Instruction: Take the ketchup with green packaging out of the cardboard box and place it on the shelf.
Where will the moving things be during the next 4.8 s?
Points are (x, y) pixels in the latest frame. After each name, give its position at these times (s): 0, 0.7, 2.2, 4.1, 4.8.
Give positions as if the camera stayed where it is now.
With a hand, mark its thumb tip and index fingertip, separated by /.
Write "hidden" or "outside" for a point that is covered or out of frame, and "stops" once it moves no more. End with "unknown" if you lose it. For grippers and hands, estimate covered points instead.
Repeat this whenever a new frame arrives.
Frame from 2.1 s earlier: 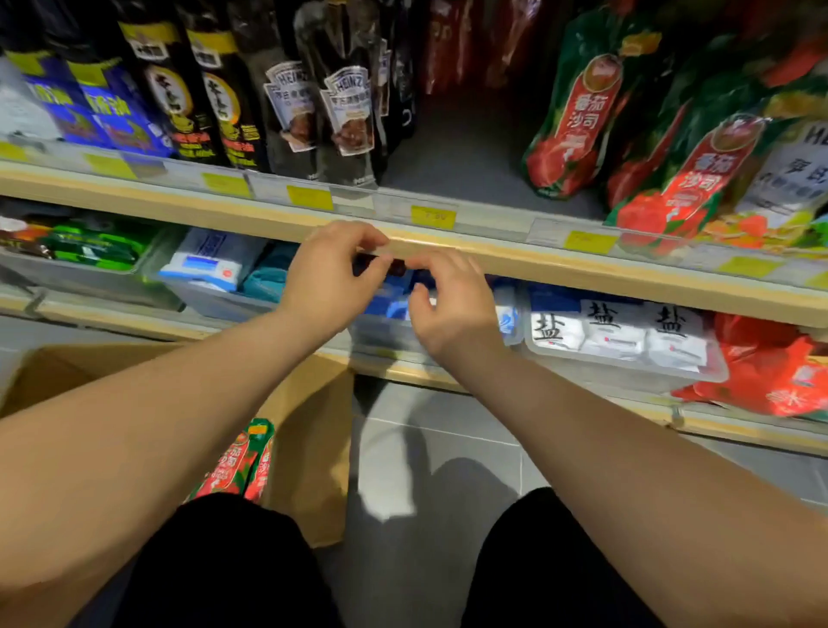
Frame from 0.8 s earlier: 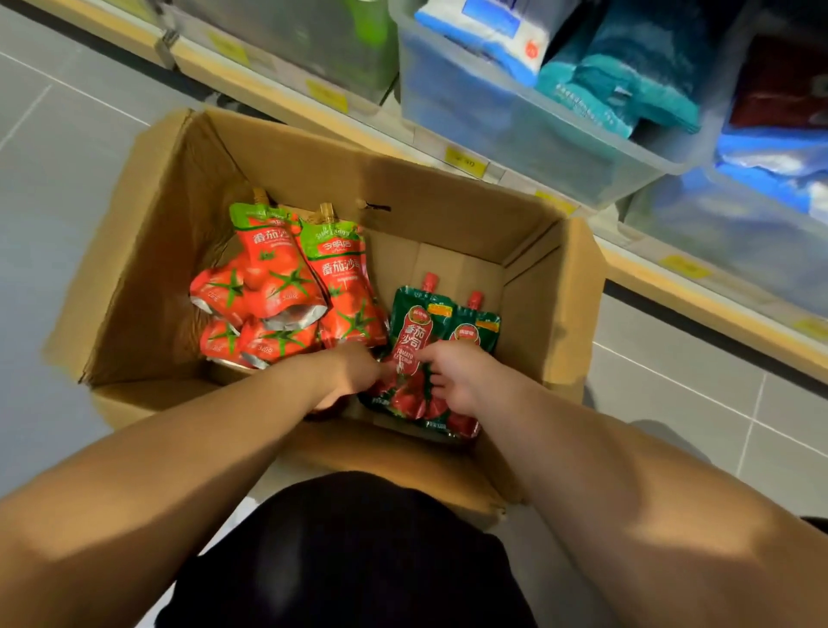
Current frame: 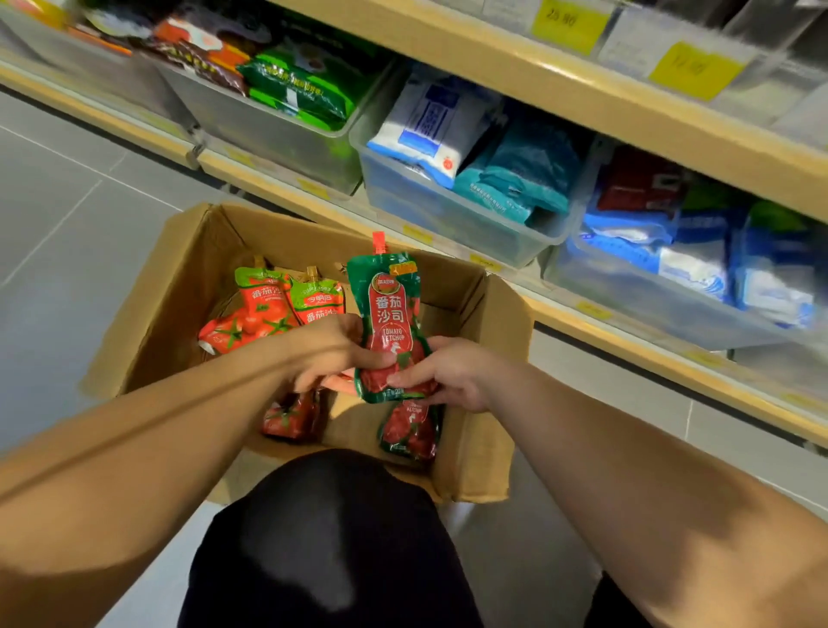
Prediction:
green ketchup pouch: (388, 324) (804, 158) outside hidden hidden
green ketchup pouch: (411, 425) (411, 425) (411, 425) (411, 425) (404, 404)
left hand: (398, 359)/(378, 344) (774, 255)/(743, 185) outside (376, 382)/(381, 376) (385, 392)/(391, 394)
right hand: (385, 389)/(389, 359) (721, 298)/(751, 232) outside (410, 391)/(411, 388) (393, 411)/(410, 408)

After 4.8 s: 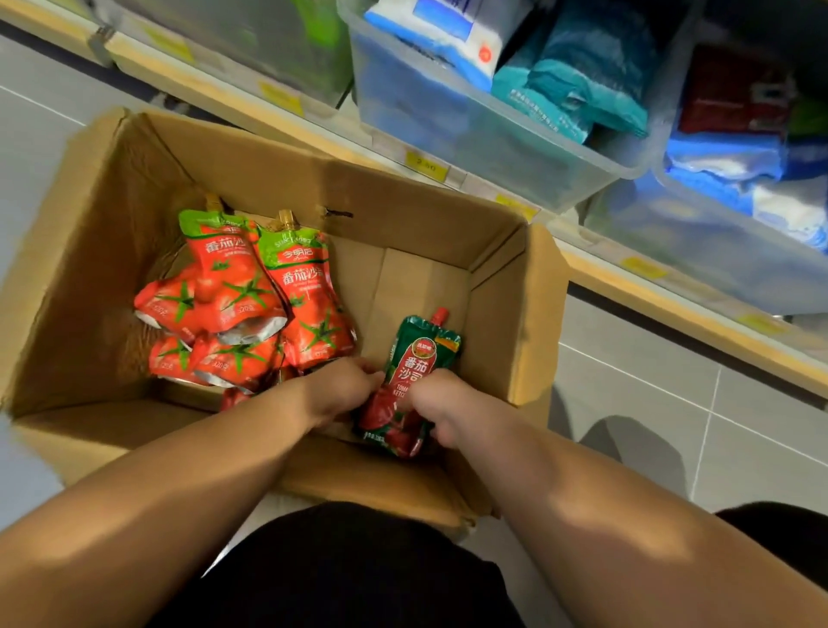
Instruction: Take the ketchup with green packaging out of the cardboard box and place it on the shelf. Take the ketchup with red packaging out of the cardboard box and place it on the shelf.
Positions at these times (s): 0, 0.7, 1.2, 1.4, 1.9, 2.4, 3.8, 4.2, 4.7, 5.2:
green ketchup pouch: (410, 385) (412, 305) (672, 194) outside outside outside outside stops
left hand: (387, 371)/(391, 371) (421, 317)/(385, 315) (677, 299)/(665, 221) outside outside outside outside (469, 275)/(440, 244) (240, 318)/(215, 295) (212, 282)/(216, 297)
right hand: (398, 395)/(415, 388) (422, 376)/(437, 309) (697, 323)/(689, 220) outside outside outside outside (581, 257)/(560, 223) (301, 318)/(306, 296) (237, 281)/(261, 303)

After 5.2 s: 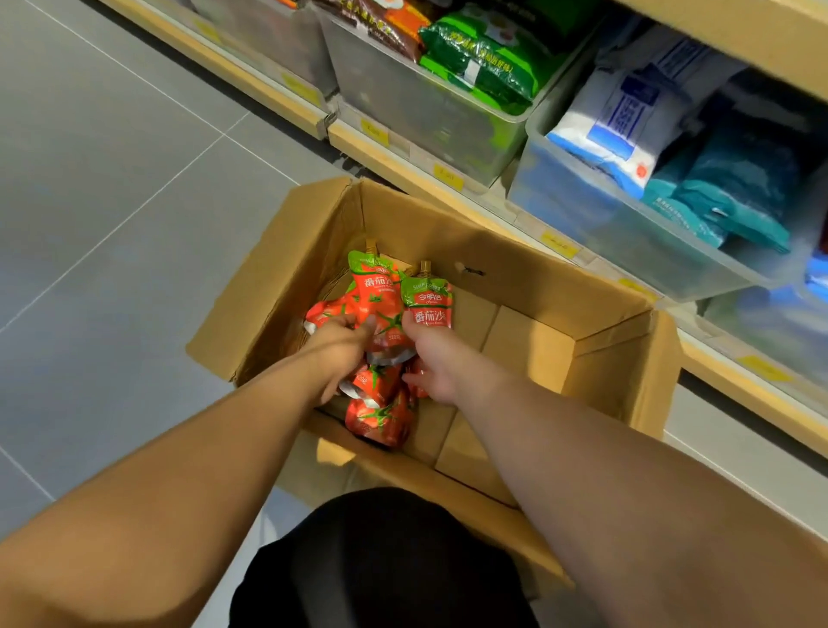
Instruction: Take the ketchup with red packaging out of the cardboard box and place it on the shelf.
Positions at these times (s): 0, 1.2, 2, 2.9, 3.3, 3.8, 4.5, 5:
red ketchup pouch: (380, 308) (714, 247) outside outside outside outside outside outside
left hand: (379, 311)/(372, 322) (698, 337)/(681, 288) unknown
right hand: (396, 313)/(400, 333) (700, 368)/(745, 308) outside outside outside outside (740, 352)/(709, 320) (476, 369)/(479, 346)

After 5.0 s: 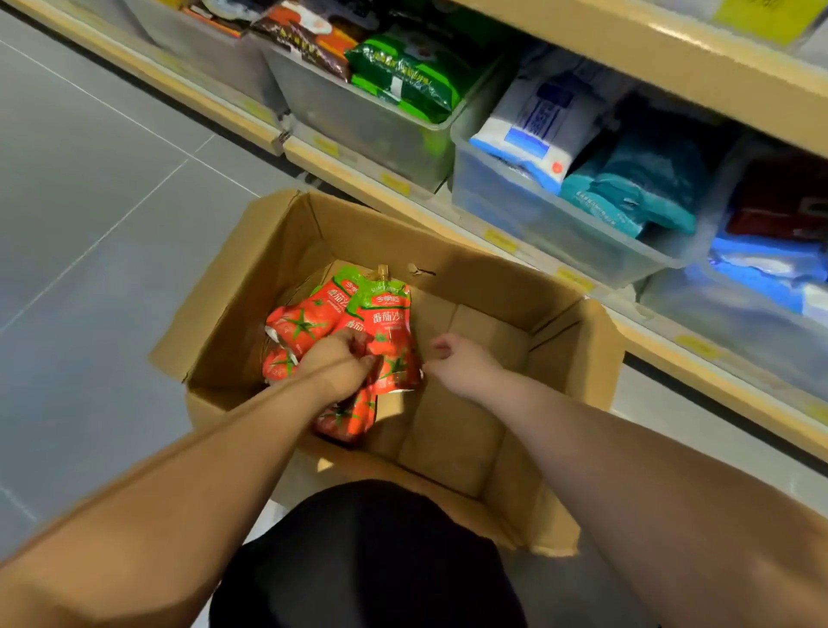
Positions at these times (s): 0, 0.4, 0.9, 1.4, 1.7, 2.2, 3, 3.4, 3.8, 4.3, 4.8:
red ketchup pouch: (389, 337) (389, 337) (405, 356) (422, 360) (454, 335) (679, 233) outside outside outside outside outside
left hand: (375, 354)/(364, 340) (381, 340)/(369, 334) (399, 351)/(393, 357) (428, 359)/(404, 348) (478, 357)/(447, 363) (758, 327)/(731, 269) outside outside outside outside outside
right hand: (421, 364)/(427, 343) (393, 372)/(400, 351) (383, 387)/(399, 369) (425, 397)/(433, 374) (478, 397)/(471, 362) (734, 376)/(739, 304) outside outside outside outside outside

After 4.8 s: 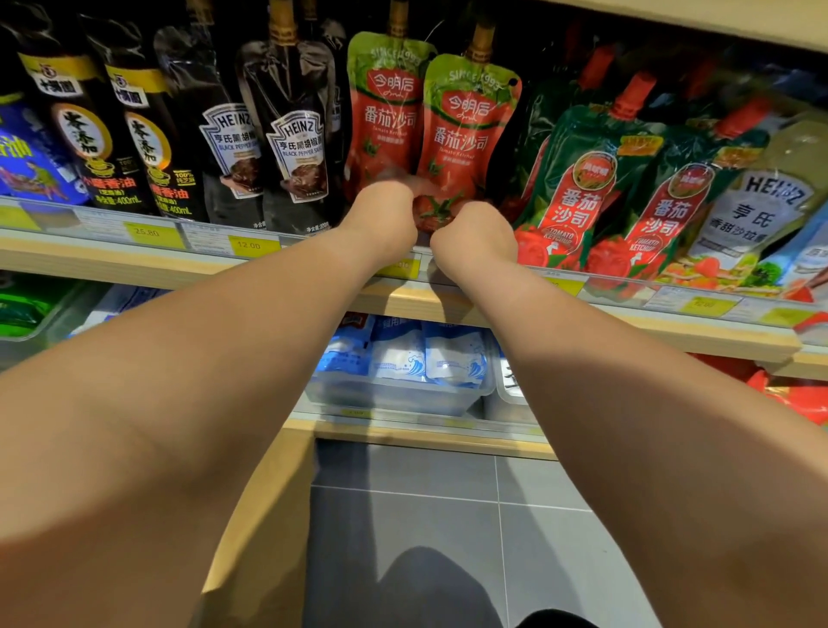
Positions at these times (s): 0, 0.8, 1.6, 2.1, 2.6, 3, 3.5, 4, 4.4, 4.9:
red ketchup pouch: outside outside outside (10, 581) outside (57, 440) (245, 273) (400, 157) (412, 168) (396, 152)
left hand: (418, 215)/(419, 180) (141, 440)/(135, 415) outside outside (2, 555)/outside (70, 491)/(66, 470) (252, 326)/(226, 310) (388, 185)/(377, 157) (393, 204)/(372, 202) (384, 220)/(379, 202)
right hand: (448, 234)/(448, 230) (184, 421)/(177, 401) outside outside/(14, 611) (5, 605)/(27, 555) (92, 509)/(94, 467) (287, 335)/(275, 286) (427, 205)/(418, 160) (435, 220)/(447, 216) (421, 216)/(417, 228)

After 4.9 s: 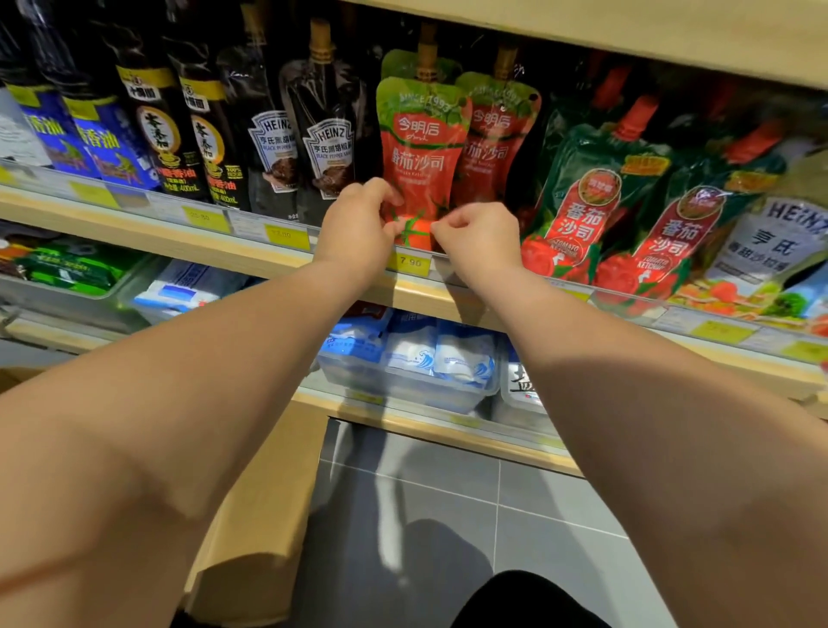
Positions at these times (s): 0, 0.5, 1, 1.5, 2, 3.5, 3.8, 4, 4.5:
red ketchup pouch: (26, 472) (26, 472) (26, 472) (26, 472) (44, 464) (93, 400) (165, 350) (242, 316) (423, 210)
left hand: (401, 220)/(398, 203) (391, 215)/(388, 202) (297, 311)/(297, 279) (69, 459)/(73, 436) (15, 489)/(5, 471) (86, 444)/(91, 431) (162, 395)/(163, 375) (232, 354)/(229, 344) (392, 242)/(405, 208)
right hand: (435, 219)/(431, 229) (434, 222)/(435, 210) (330, 298)/(326, 287) (110, 430)/(101, 427) (47, 501)/(33, 495) (112, 460)/(121, 430) (189, 403)/(195, 356) (270, 367)/(268, 320) (457, 263)/(451, 210)

